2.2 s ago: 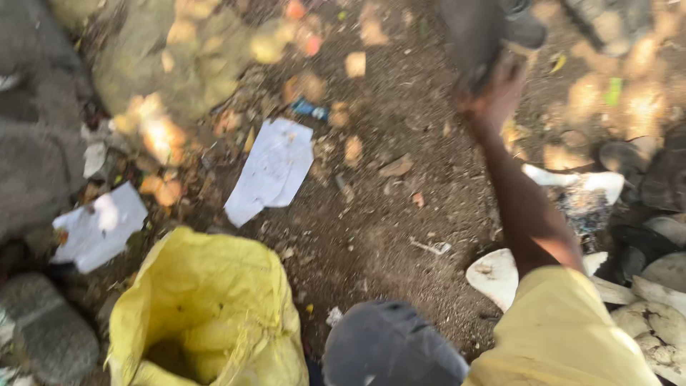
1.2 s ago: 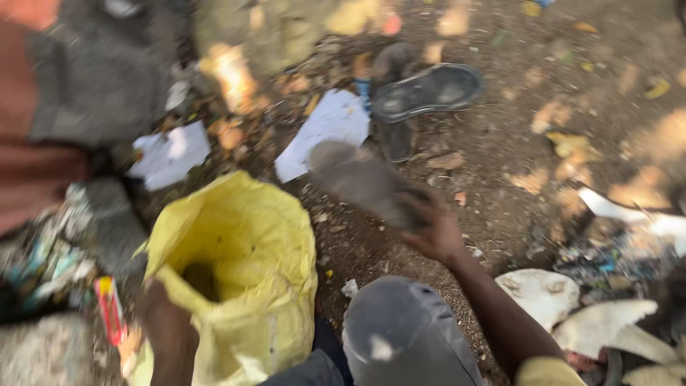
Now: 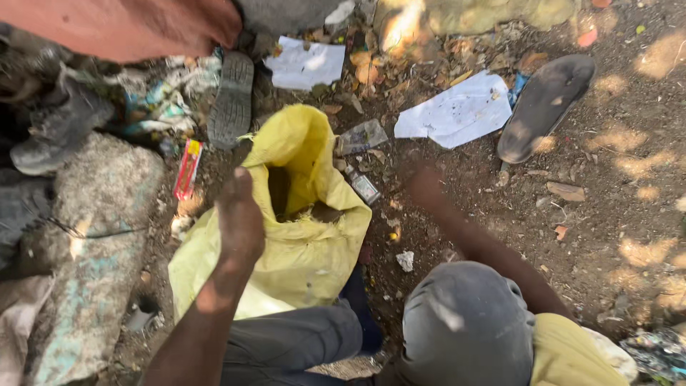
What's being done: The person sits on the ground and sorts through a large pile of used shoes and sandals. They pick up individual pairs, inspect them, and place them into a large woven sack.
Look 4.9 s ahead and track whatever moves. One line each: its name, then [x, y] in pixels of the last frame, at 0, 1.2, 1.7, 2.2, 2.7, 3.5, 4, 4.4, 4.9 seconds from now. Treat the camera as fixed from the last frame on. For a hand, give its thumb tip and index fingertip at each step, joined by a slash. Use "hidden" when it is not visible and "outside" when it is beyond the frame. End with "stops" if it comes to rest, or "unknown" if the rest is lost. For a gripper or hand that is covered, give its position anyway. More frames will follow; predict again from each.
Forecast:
yellow woven sack: [277, 231] [293, 217] [320, 162] stops
bunch of dark grey soles: outside outside outside outside outside outside [678, 236] [677, 223] outside
left hand: [242, 178]/[252, 185] [300, 180]/[288, 170] [497, 161]/[498, 130] [622, 149]/[608, 117] [617, 152]/[600, 122] [619, 151]/[604, 120] [617, 151]/[605, 121] [623, 150]/[612, 124] [429, 141]/[417, 119]
right hand: [400, 187]/[395, 163] [564, 208]/[573, 201] outside outside outside outside outside [668, 243]/outside outside

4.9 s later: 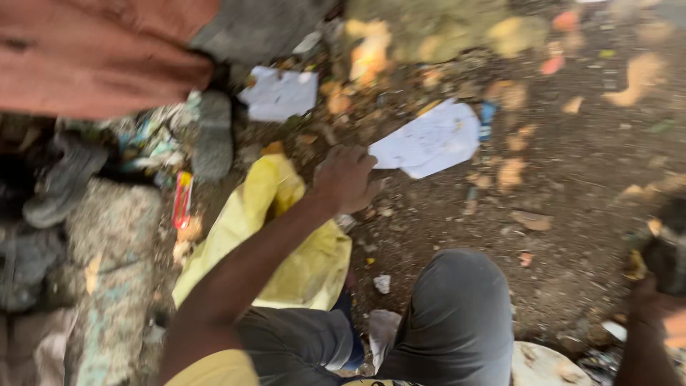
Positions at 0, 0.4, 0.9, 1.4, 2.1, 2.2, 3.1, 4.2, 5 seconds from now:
yellow woven sack: [268, 247] [233, 255] [205, 285] [181, 292] [75, 381] outside outside outside [102, 368]
left hand: [380, 188]/[371, 163] [274, 254]/[272, 253] [246, 305]/[250, 299] [102, 321]/[111, 321] outside outside outside outside outside

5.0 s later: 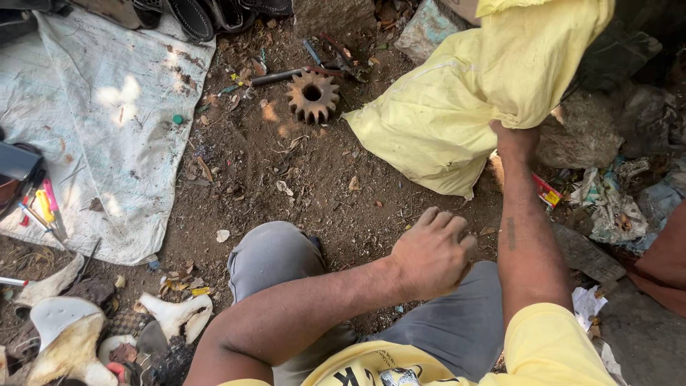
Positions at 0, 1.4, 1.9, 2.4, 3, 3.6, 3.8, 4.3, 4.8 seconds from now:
yellow woven sack: [472, 102] [392, 111] [400, 86] [503, 31] [530, 134] [390, 76] stops
left hand: [466, 268]/[463, 247] [160, 208]/[132, 216] [161, 202]/[133, 212] [266, 141]/[249, 135] [351, 152]/[344, 145] [188, 211]/[185, 220] [164, 283]/[160, 292] [183, 220]/[165, 221] [193, 193]/[166, 196]
right hand: [492, 121]/[512, 108] [454, 155]/[461, 174] [483, 124]/[498, 144] [479, 112]/[499, 117] [430, 147]/[456, 141] [479, 80]/[482, 82] [405, 48]/[411, 32] [310, 107]/[295, 93] outside

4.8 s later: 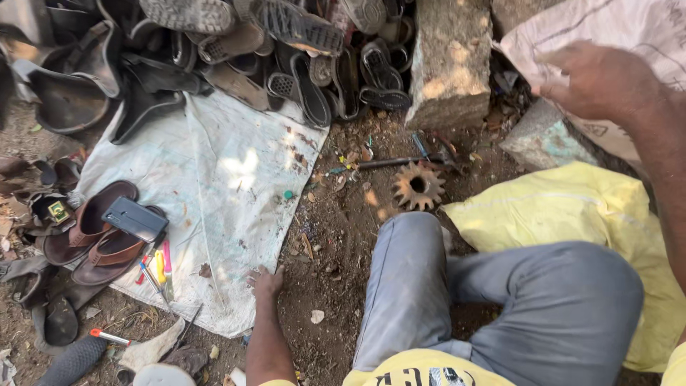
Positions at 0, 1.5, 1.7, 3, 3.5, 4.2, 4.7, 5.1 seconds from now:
pink striped woven sack: hidden hidden outside [308, 114] [308, 158] [287, 165] [284, 184] [301, 157]
left hand: [285, 263]/[257, 261] [217, 257]/[194, 259] [241, 187]/[215, 187] [345, 181]/[341, 188] [362, 155]/[334, 144] [136, 179]/[149, 165] [201, 196]/[205, 214] [338, 148]/[292, 121]
right hand: [533, 99]/[540, 65] outside [335, 64]/[337, 55] [352, 115]/[340, 96] [350, 150]/[358, 149] [404, 163]/[376, 149] [328, 143]/[324, 154] [351, 101]/[349, 122]

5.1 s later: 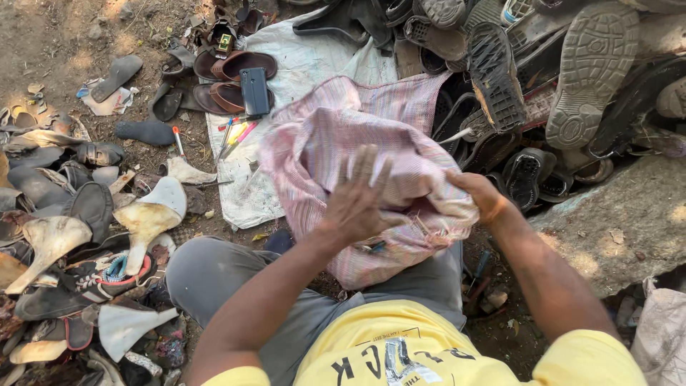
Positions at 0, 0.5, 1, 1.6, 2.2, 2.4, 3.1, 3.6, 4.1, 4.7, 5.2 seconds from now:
pink striped woven sack: [359, 182] [344, 176] [348, 123] [345, 114] [326, 156] [363, 142] [365, 150] [380, 146] [351, 172] [367, 135] [368, 144]
left hand: [387, 208]/[375, 156] [318, 151]/[311, 138] [277, 118]/[278, 116] [271, 43]/[274, 49] [326, 176]/[310, 175] [288, 148]/[288, 145] [308, 151]/[301, 150] [262, 152]/[257, 114] [269, 127]/[285, 121] [231, 147]/[237, 107] [291, 175]/[290, 160]
right hand: [446, 185]/[428, 195] [448, 156]/[468, 154] [432, 112]/[418, 108] [400, 121]/[423, 64] [389, 146]/[369, 151] [472, 138]/[456, 143] [409, 168]/[404, 164] [512, 149]/[512, 127] [393, 250]/[413, 210] [507, 94]/[502, 93] [446, 155]/[432, 140]

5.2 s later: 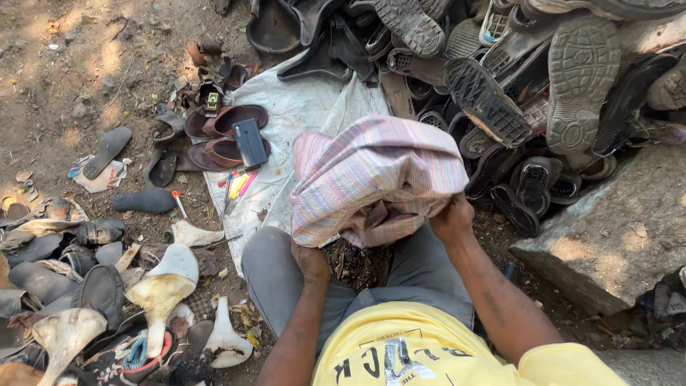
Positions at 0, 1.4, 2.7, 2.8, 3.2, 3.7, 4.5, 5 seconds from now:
pink striped woven sack: [375, 182] [362, 139] [349, 173] [341, 177] [370, 162] [384, 169] [353, 126] [359, 142]
left hand: [304, 227]/[299, 212] [330, 166]/[334, 153] [286, 165]/[319, 161] [254, 170]/[296, 170] [301, 187]/[297, 183] [367, 148]/[329, 117] [289, 94]/[283, 90] [263, 133]/[228, 121]
right hand: [456, 181]/[437, 167] [389, 138]/[386, 136] [411, 132]/[399, 135] [429, 110]/[416, 115] [429, 114]/[442, 96] [390, 231]/[380, 207] [322, 169]/[320, 155] [345, 177]/[348, 167]

